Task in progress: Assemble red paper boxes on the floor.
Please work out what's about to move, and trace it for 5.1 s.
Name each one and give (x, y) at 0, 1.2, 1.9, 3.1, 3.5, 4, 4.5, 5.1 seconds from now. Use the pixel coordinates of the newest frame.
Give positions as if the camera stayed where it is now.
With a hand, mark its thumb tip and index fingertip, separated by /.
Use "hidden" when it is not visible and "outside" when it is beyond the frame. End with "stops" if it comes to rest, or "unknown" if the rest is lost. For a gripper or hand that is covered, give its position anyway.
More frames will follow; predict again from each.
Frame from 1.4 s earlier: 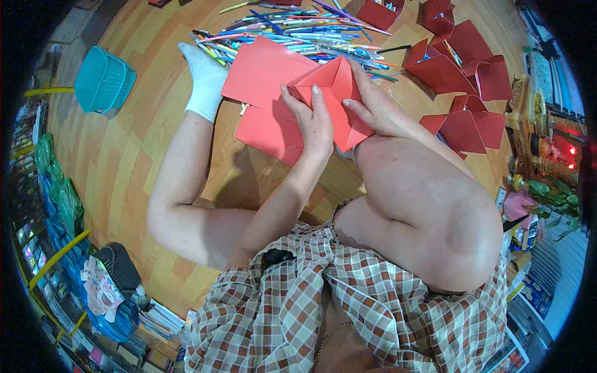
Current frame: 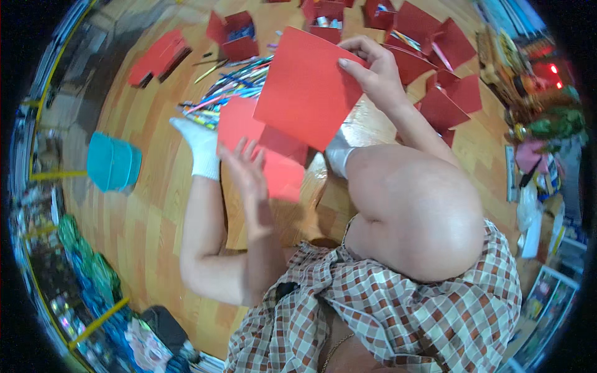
red paper box: (308, 89) (397, 105) (395, 94) stops
red paper box: (266, 154) (284, 140) (284, 134) (263, 123) (269, 121) (256, 93) (277, 70) (278, 80)
red paper box: hidden hidden hidden hidden hidden (250, 128) (240, 120) (240, 120)
left hand: (220, 148)/(229, 138) (272, 171)/(263, 168) (277, 171)/(263, 166) (236, 144)/(243, 131) (239, 145)/(247, 130) (208, 137)/(219, 123) (248, 100)/(221, 91) (251, 92)/(253, 95)
right hand: (342, 62)/(341, 50) (389, 81)/(399, 68) (334, 101)/(334, 88) (321, 122)/(305, 94) (319, 119)/(301, 98) (313, 93)/(298, 85) (309, 79)/(299, 72) (309, 88)/(300, 81)

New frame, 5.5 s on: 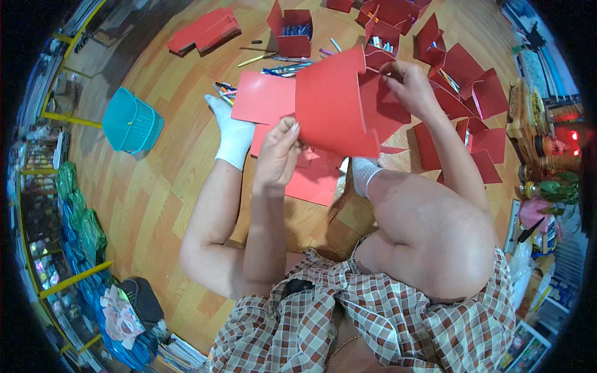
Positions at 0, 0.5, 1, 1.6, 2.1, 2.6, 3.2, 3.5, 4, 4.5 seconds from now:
red paper box: (343, 104) (364, 147) (357, 141) (345, 116) (357, 131) (362, 129) (361, 134) (365, 134) (354, 127) (358, 128)
left hand: (296, 123)/(301, 128) (342, 169)/(349, 169) (324, 159)/(328, 153) (318, 96)/(298, 76) (319, 116)/(332, 111) (335, 116)/(333, 109) (348, 123)/(319, 110) (353, 123)/(317, 109) (336, 111)/(313, 103) (335, 119)/(321, 109)
right hand: (384, 79)/(380, 70) (386, 99)/(379, 84) (387, 144)/(381, 119) (383, 113)/(373, 94) (370, 112)/(367, 95) (377, 113)/(368, 87) (385, 111)/(374, 95) (387, 124)/(375, 97) (400, 168)/(391, 90) (387, 136)/(386, 99)

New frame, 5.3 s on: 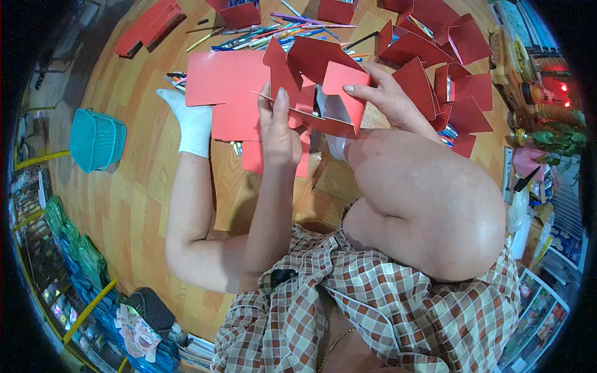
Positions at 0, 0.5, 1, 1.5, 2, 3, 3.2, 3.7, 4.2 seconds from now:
red paper box: (317, 89) (311, 95) (322, 95) (321, 97) (326, 86) (327, 84) (328, 83) (326, 87) (322, 86)
left hand: (274, 90)/(273, 83) (225, 86)/(273, 88) (295, 90)/(295, 83) (295, 93)/(291, 81) (282, 112)/(278, 69) (298, 110)/(307, 87) (293, 107)/(290, 81) (290, 98)/(275, 98) (289, 98)/(274, 95)
right hand: (346, 86)/(345, 70) (345, 93)/(340, 70) (348, 87)/(344, 62) (348, 87)/(343, 66) (354, 70)/(346, 60) (343, 109)/(355, 50) (356, 95)/(355, 52) (366, 82)/(360, 59) (352, 101)/(356, 64)

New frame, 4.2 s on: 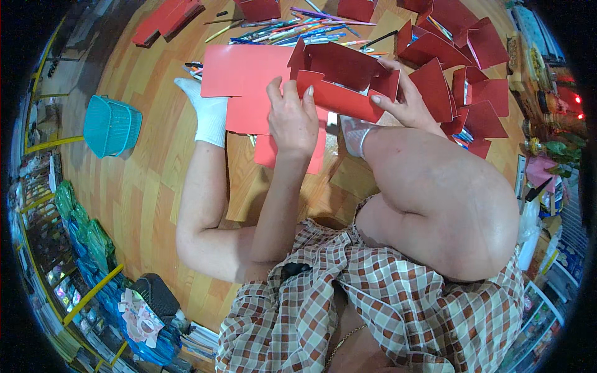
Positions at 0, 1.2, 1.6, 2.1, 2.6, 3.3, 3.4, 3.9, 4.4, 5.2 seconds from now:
red paper box: (343, 81) (339, 74) (338, 69) (340, 74) (336, 83) (329, 87) (330, 86) (323, 86) stops
left hand: (310, 92)/(294, 88) (326, 79)/(295, 77) (315, 76)/(290, 81) (323, 85)/(300, 77) (324, 84)/(285, 80) (325, 68)/(281, 74) (327, 67)/(279, 73) (309, 71)/(281, 74) stops
right hand: (373, 98)/(377, 61) (370, 96)/(377, 59) (375, 83)/(383, 55) (366, 94)/(383, 39) (368, 79)/(347, 25) (360, 84)/(345, 72) (355, 84)/(329, 67) (354, 107)/(350, 49) (348, 93)/(351, 60) (343, 94)/(336, 49)

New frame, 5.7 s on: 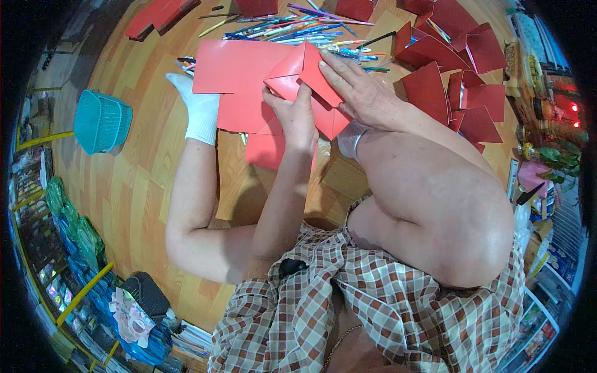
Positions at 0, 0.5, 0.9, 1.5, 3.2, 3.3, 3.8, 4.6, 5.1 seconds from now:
red paper box: (312, 88) (316, 87) (318, 89) (315, 85) (390, 74) (406, 90) (417, 116) stops
red paper box: (243, 84) (243, 84) (243, 84) (243, 84) (243, 84) (243, 84) (243, 84) (274, 93) (271, 96)
left hand: (307, 80)/(271, 79) (306, 82)/(274, 79) (308, 83)/(267, 85) (303, 79)/(266, 80) (251, 130)/(251, 119) (271, 138)/(260, 126) (259, 119)/(233, 111) (256, 120)/(241, 120) (264, 115)/(250, 114)
right hand: (338, 102)/(323, 64) (333, 99)/(325, 66) (332, 97)/(337, 49) (329, 86)/(336, 44) (436, 96)/(428, 83) (441, 108)/(430, 102) (463, 127)/(440, 106) (303, 92)/(301, 66) (305, 88)/(302, 63)

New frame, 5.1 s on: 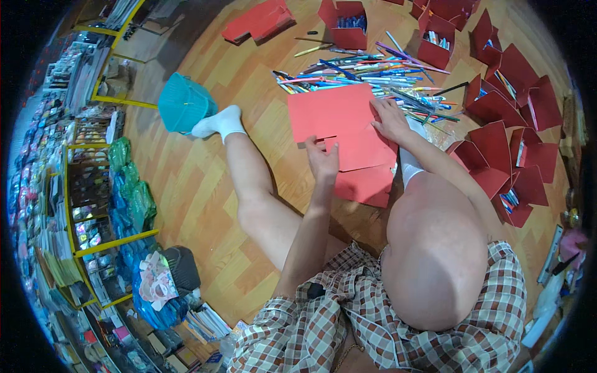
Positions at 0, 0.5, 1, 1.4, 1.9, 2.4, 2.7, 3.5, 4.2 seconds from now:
red paper box: (341, 128) (340, 108) (332, 101) (349, 96) (366, 105) (368, 110) (368, 120) (338, 120) (341, 121)
left hand: (332, 143)/(321, 139) (332, 133)/(325, 121) (329, 123)/(322, 112) (328, 123)/(322, 113) (326, 145)/(335, 137) (317, 132)/(313, 123) (336, 128)/(306, 85) (322, 128)/(335, 127) (316, 128)/(317, 102)
right hand: (374, 125)/(373, 101) (391, 85)/(384, 83) (377, 98)/(371, 95) (400, 93)/(396, 84) (415, 64)/(412, 54) (411, 81)/(401, 64) (403, 90)/(393, 76) (413, 80)/(410, 37) (405, 51)/(385, 43)

